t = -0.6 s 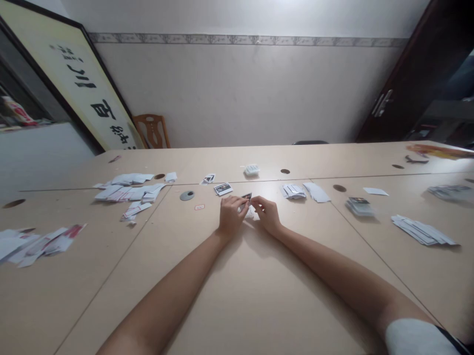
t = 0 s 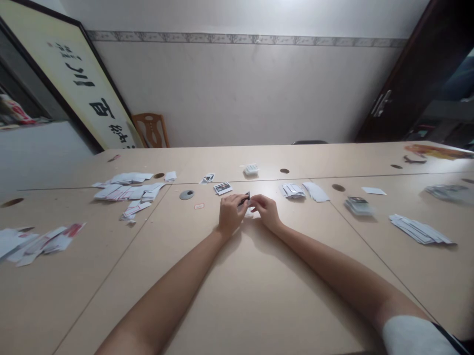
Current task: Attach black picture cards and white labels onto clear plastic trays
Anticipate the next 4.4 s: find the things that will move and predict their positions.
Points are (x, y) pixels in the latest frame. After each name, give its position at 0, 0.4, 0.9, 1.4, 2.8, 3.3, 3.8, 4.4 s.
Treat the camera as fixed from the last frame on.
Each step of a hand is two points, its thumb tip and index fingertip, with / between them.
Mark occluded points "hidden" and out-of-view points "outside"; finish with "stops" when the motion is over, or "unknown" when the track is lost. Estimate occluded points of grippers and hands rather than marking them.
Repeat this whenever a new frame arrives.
black picture card sticker: (247, 198) (248, 201) (248, 204) (248, 204) (247, 201) (239, 197) (233, 192) (226, 191)
white backing sheet with black outline: hidden hidden hidden hidden (249, 204) (245, 199) (248, 195) (255, 194)
left hand: (247, 201)/(249, 198) (248, 201)/(250, 200) (249, 202)/(250, 204) (246, 201)/(248, 204) (246, 201)/(247, 203) (234, 195)/(234, 197) (226, 193)/(225, 193) (222, 191)/(221, 193)
right hand: (251, 201)/(250, 202) (252, 200)/(251, 201) (252, 202)/(249, 203) (252, 203)/(249, 204) (251, 202)/(249, 205) (254, 200)/(254, 201) (258, 197)/(258, 198) (263, 196)/(264, 195)

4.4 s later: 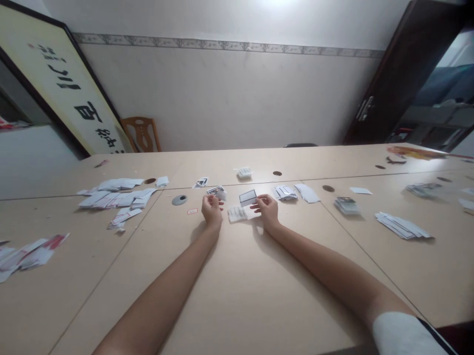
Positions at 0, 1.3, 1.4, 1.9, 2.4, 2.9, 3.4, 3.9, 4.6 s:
black picture card sticker: (220, 195) (242, 202) (244, 201) (252, 198) (255, 199) (255, 196) (260, 183) (256, 137) (258, 154)
clear plastic tray: (239, 214) (239, 214) (239, 214) (239, 214) (237, 212) (237, 203) (238, 194) (246, 168) (249, 183)
left hand: (215, 195)/(214, 197) (238, 204)/(239, 205) (241, 206)/(242, 206) (244, 208)/(248, 206) (241, 218)/(234, 204) (240, 210)/(234, 194) (238, 196)/(232, 187) (239, 169)/(238, 153) (255, 190)/(255, 191)
right hand: (257, 199)/(258, 199) (250, 193)/(246, 202) (248, 194)/(245, 201) (254, 199)/(257, 198) (256, 198)/(257, 196) (256, 197)/(260, 192) (262, 184)/(265, 182) (263, 137)/(263, 136) (260, 153)/(263, 156)

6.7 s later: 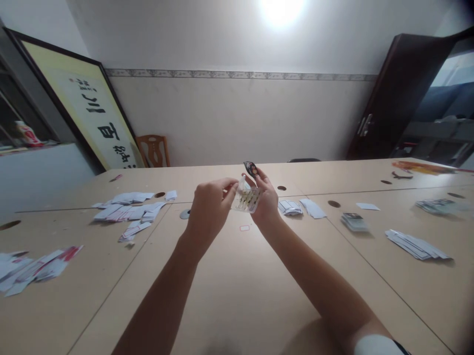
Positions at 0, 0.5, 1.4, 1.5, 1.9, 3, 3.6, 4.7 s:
black picture card sticker: (251, 170) (266, 171) (267, 174) (264, 173) (263, 170) (260, 182) (265, 189) (267, 189)
clear plastic tray: (246, 196) (261, 199) (257, 200) (259, 200) (256, 198) (253, 197) (256, 203) (257, 204)
left hand: (237, 186)/(241, 188) (266, 206)/(268, 196) (261, 200)/(265, 201) (262, 197)/(265, 201) (264, 198)/(255, 187) (248, 178)/(248, 176) (249, 186)/(250, 184) (250, 183)/(249, 185)
right hand: (256, 175)/(258, 169) (276, 170)/(266, 173) (274, 173)/(271, 173) (272, 171)/(268, 173) (267, 176)/(271, 168) (257, 176)/(259, 179) (261, 181)/(263, 184) (262, 183)/(263, 186)

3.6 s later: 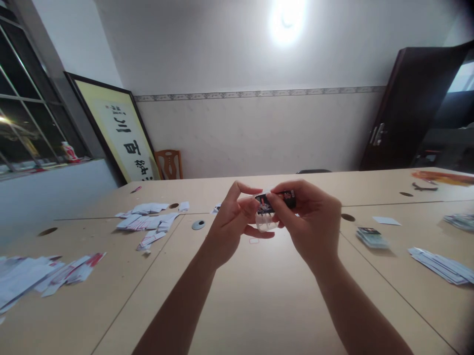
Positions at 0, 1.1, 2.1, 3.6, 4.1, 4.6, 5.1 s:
black picture card sticker: (275, 202) (276, 203) (276, 202) (266, 198) stops
left hand: (260, 199)/(260, 197) (261, 197)/(260, 198) (261, 196)/(259, 198) (257, 194)/(254, 196) (256, 192)/(252, 196) stops
right hand: (271, 195)/(272, 198) (272, 197)/(273, 199) (270, 196)/(275, 201) (273, 192)/(267, 198) (270, 195)/(266, 192) (278, 193)/(276, 179) (276, 192)/(276, 181)

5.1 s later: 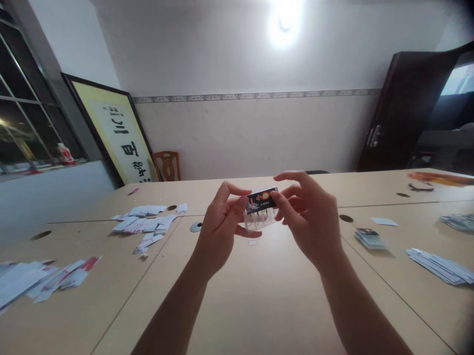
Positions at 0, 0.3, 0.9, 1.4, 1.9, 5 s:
right hand: (275, 194)/(275, 184) (276, 195)/(276, 184) (275, 195)/(278, 182) (269, 195)/(272, 188) (272, 198)/(272, 197) (238, 220)/(242, 217)

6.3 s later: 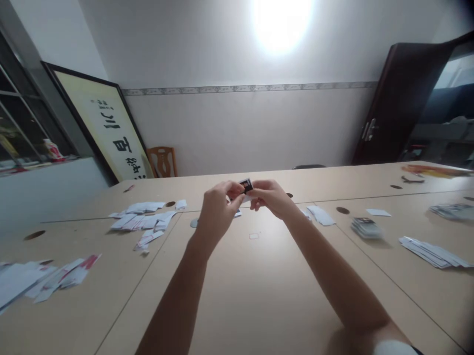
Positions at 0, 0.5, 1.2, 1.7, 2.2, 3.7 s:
black picture card with white backing: (247, 187) (264, 202) (267, 205) (267, 211) (266, 213) (260, 208)
left hand: (243, 195)/(244, 193) (262, 204)/(265, 203) (263, 204)/(270, 206) (265, 205)/(270, 212) (261, 208)/(267, 214) (249, 203)/(248, 207)
right hand: (246, 194)/(245, 195) (267, 202)/(269, 201) (268, 201)/(269, 202) (267, 204)/(270, 208) (268, 206)/(268, 209) (274, 212)/(271, 201)

